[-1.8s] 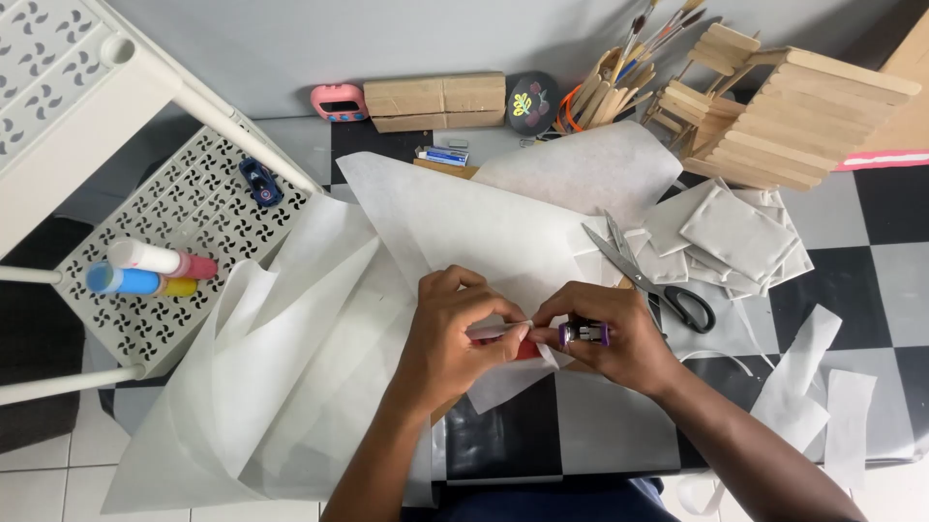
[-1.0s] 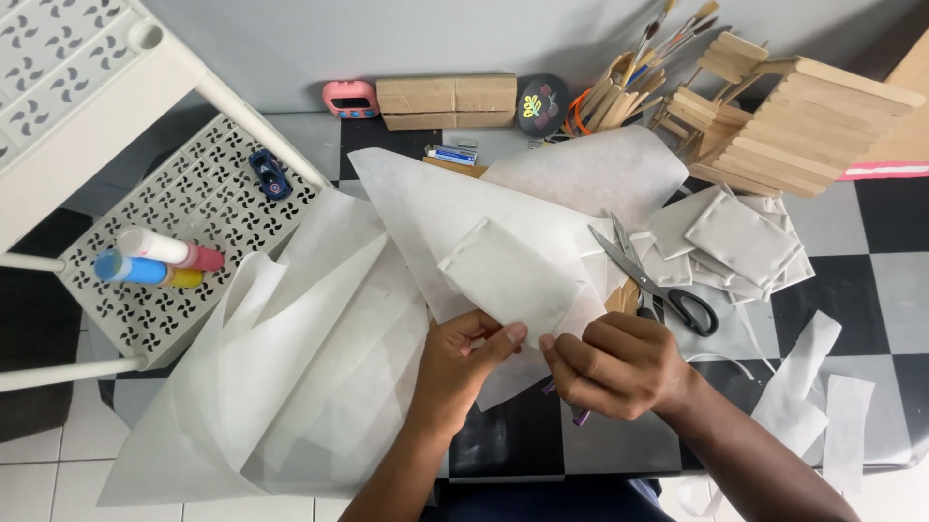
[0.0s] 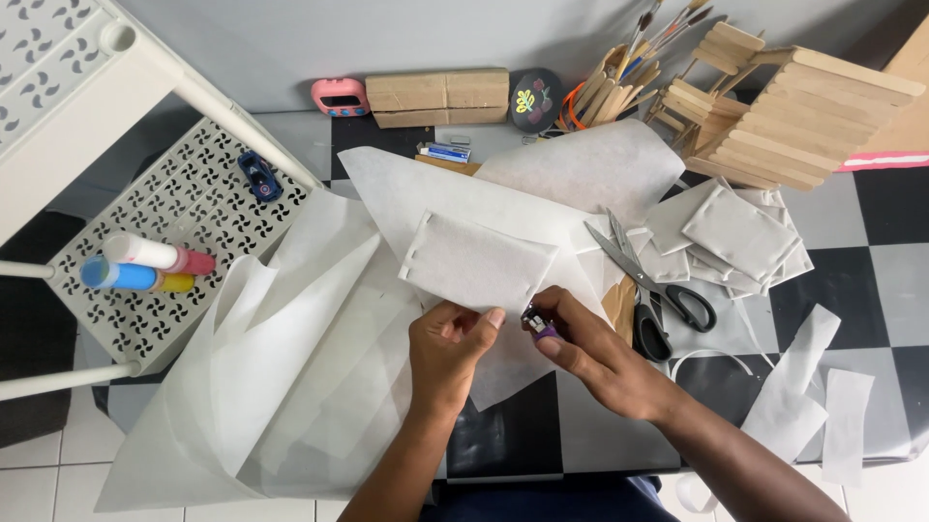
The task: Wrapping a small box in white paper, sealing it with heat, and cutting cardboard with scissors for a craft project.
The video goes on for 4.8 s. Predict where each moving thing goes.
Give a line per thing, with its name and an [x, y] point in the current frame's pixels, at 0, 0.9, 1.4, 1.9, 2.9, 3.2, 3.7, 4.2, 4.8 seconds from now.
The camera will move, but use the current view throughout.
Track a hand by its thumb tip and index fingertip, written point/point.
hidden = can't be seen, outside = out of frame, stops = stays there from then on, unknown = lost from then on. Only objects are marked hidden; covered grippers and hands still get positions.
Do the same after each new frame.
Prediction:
small white paper-wrapped packet: [478, 264] [488, 289] [495, 296] [497, 306] [499, 304] [500, 295] [497, 306] [475, 260] [493, 266]
small purple stapler: [540, 323] [543, 338] [546, 343] [549, 348] [552, 348] [552, 339] [547, 332] [559, 314] [599, 318]
left hand: [497, 317]/[491, 319] [513, 327]/[507, 316] [513, 335]/[513, 316] [516, 342]/[515, 317] [518, 342]/[517, 320] [530, 362]/[512, 319] [545, 344]/[526, 295] [486, 310]/[493, 306] [494, 315]/[493, 326]
right hand: [546, 339]/[527, 322] [527, 355]/[527, 324] [531, 365]/[532, 331] [529, 375]/[528, 340] [533, 370]/[532, 339] [532, 355]/[532, 331] [528, 340]/[532, 332] [547, 337]/[541, 299] [563, 293]/[563, 282]

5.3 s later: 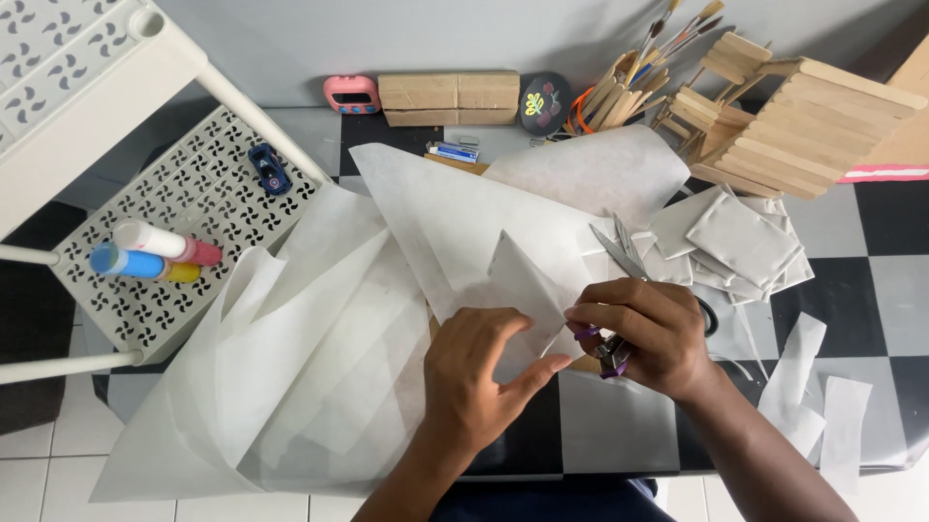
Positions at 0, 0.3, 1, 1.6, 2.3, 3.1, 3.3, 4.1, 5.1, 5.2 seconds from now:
small white paper-wrapped packet: [523, 293] [543, 287] [565, 385] [530, 360] [524, 352] [534, 337] [509, 319] [500, 312] [491, 310] [491, 309]
small purple stapler: [604, 351] [594, 369] [632, 391] [630, 375] [611, 358] [585, 369] [590, 353] [580, 360] [568, 329] [565, 324]
left hand: [569, 354]/[526, 327] [549, 342]/[548, 342] [570, 384]/[566, 361] [556, 360]/[556, 345] [547, 343]/[545, 335] [536, 336]/[546, 327] [521, 329]/[538, 324] [527, 328]/[535, 335] [530, 328]/[534, 323] [531, 328]/[534, 323]
right hand: [573, 327]/[574, 317] [572, 359]/[563, 327] [583, 365]/[579, 364] [570, 367]/[563, 347] [573, 345]/[554, 337] [554, 353]/[548, 343] [547, 351]/[551, 332] [550, 344]/[545, 342] [541, 336]/[545, 329] [538, 333]/[541, 325]

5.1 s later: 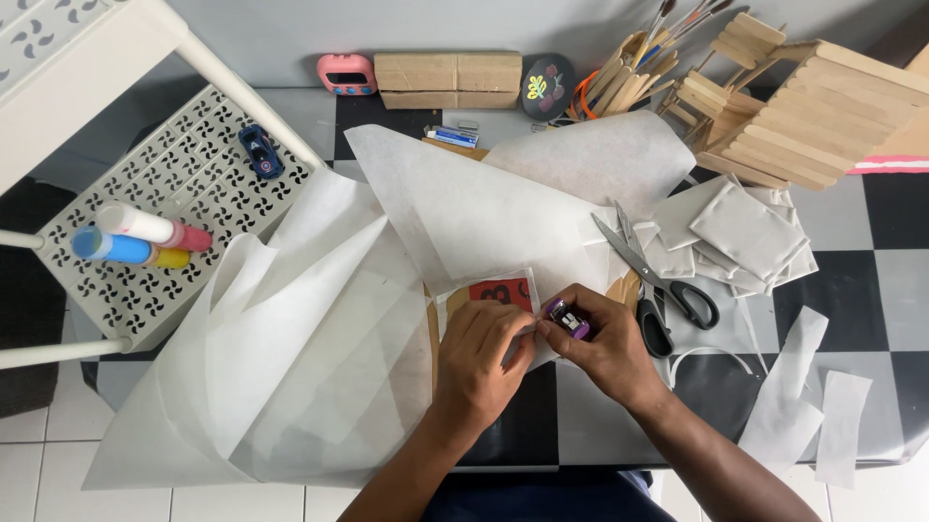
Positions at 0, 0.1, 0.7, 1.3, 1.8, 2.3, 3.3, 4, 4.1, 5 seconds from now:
small white paper-wrapped packet: [491, 299] [491, 297] [490, 296] [500, 300] [537, 353] [522, 362] [517, 348] [504, 265] [502, 248] [461, 259]
small purple stapler: [569, 319] [566, 313] [574, 305] [581, 304] [603, 372] [593, 364] [587, 350] [612, 260] [617, 247] [568, 279]
left hand: [530, 318]/[535, 313] [532, 318]/[535, 313] [535, 321]/[536, 301] [540, 327]/[542, 334] [542, 353]/[539, 353] [548, 361]/[543, 354] [536, 349]/[532, 344] [484, 282]/[379, 220] [505, 285]/[436, 221] [533, 279]/[516, 254]
right hand: [542, 325]/[546, 318] [539, 323]/[542, 314] [543, 315]/[546, 307] [550, 326]/[546, 318] [556, 350]/[552, 346] [561, 351]/[560, 348] [545, 350]/[551, 339] [577, 265]/[577, 257] [580, 255]/[574, 258] [537, 290]/[545, 259]

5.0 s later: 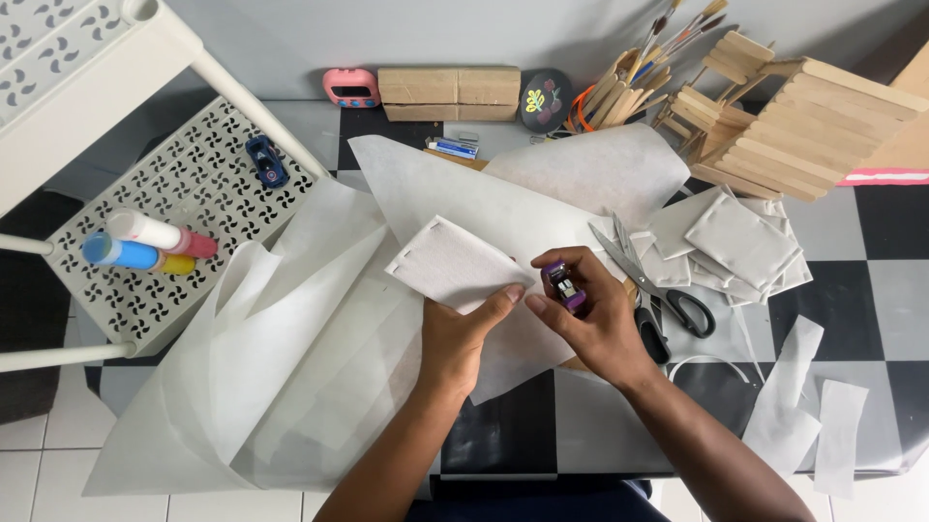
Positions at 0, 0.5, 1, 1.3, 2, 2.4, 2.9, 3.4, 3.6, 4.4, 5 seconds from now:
small white paper-wrapped packet: [459, 267] [454, 276] [450, 286] [450, 289] [452, 290] [452, 287] [452, 291] [456, 296] [453, 293] [506, 281] [513, 267]
small purple stapler: [563, 287] [538, 298] [536, 305] [537, 310] [540, 309] [539, 308] [541, 311] [542, 311] [540, 307] [576, 295] [579, 290]
left hand: [529, 287]/[512, 263] [525, 299]/[517, 276] [516, 304]/[515, 285] [516, 307]/[514, 284] [512, 306]/[509, 287] [512, 304]/[508, 285] [512, 308]/[508, 287] [528, 330]/[519, 291] [544, 330]/[521, 289] [521, 325]/[511, 317] [532, 300]/[530, 298]
right hand: [533, 298]/[541, 268] [530, 323]/[534, 283] [531, 327]/[532, 294] [533, 332]/[533, 295] [530, 327]/[529, 296] [529, 324]/[527, 297] [534, 327]/[530, 298] [534, 324]/[532, 300] [532, 314]/[529, 297] [535, 305]/[552, 302] [532, 290]/[547, 311]

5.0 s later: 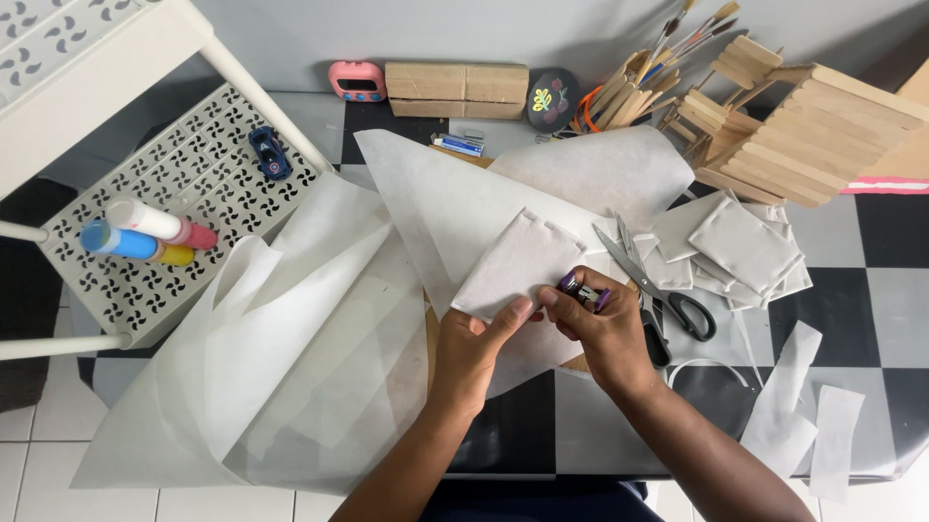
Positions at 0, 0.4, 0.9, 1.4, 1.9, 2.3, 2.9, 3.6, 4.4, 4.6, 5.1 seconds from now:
small white paper-wrapped packet: [518, 267] [518, 265] [519, 269] [511, 269] [499, 261] [507, 266] stops
small purple stapler: [584, 291] [578, 299] [585, 294] [575, 297] [544, 293] [534, 304] stops
left hand: [537, 300]/[534, 299] [531, 298]/[512, 275] [540, 303]/[520, 275] [532, 301]/[507, 277] [517, 291]/[495, 273] [521, 292]/[503, 273] [524, 296]/[509, 276] [521, 297]/[506, 277] stops
right hand: [537, 291]/[551, 312] [537, 293]/[554, 313] [539, 290]/[556, 316] [531, 293]/[549, 316] [535, 310]/[528, 295] [526, 318]/[523, 299] stops

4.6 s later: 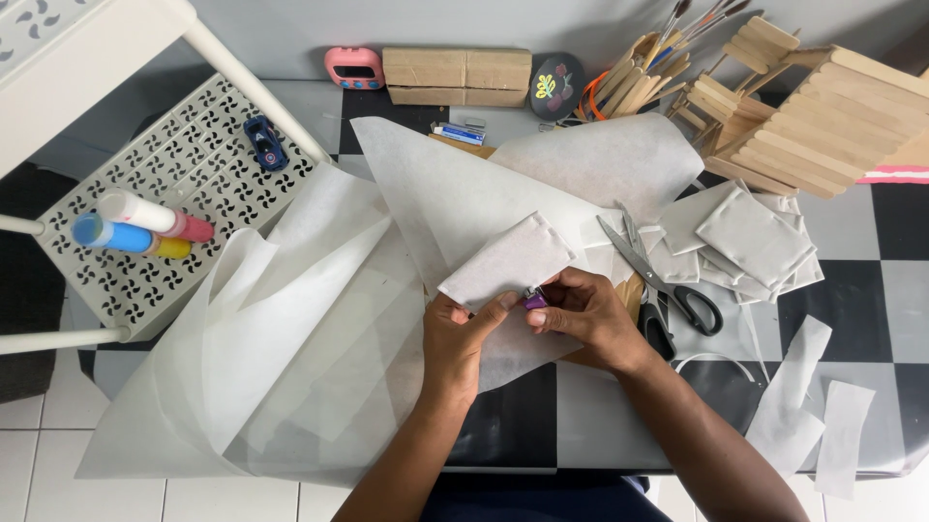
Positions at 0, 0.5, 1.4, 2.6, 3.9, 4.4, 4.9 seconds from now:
small white paper-wrapped packet: [505, 261] [507, 264] [484, 263] [517, 279] [521, 282] [522, 265] [516, 259]
small purple stapler: [536, 299] [536, 298] [578, 267] [580, 298] [581, 303] [580, 295] [557, 296]
left hand: [517, 293]/[502, 268] [519, 294]/[503, 265] [486, 290]/[467, 261] [504, 301]/[497, 282] [518, 304]/[509, 273] [537, 300]/[520, 297] [530, 297]/[521, 281]
right hand: [526, 317]/[525, 295] [530, 312]/[529, 296] [564, 284]/[556, 270] [545, 298]/[558, 298] [547, 300]/[559, 310] [547, 287]/[554, 298] [560, 299]/[532, 287]

